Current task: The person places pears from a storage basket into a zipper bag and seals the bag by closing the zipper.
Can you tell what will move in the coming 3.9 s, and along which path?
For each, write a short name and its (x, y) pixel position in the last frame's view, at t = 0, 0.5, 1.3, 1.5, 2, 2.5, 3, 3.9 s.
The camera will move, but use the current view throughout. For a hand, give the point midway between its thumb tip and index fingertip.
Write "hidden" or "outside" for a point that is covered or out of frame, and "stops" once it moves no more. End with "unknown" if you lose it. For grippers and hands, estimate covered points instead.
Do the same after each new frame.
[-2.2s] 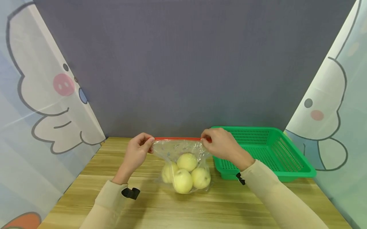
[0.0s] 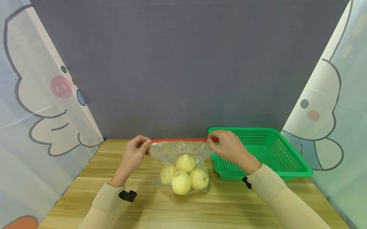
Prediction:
clear zipper bag of pears: (183, 167) (183, 167) (183, 167) (183, 167) (183, 168) (182, 168) (183, 165) (183, 152)
left hand: (149, 145) (148, 145) (147, 146) (147, 146) (146, 146) (149, 147) (158, 143) (157, 148)
right hand: (209, 144) (210, 144) (213, 144) (214, 144) (216, 145) (211, 146) (206, 143) (206, 149)

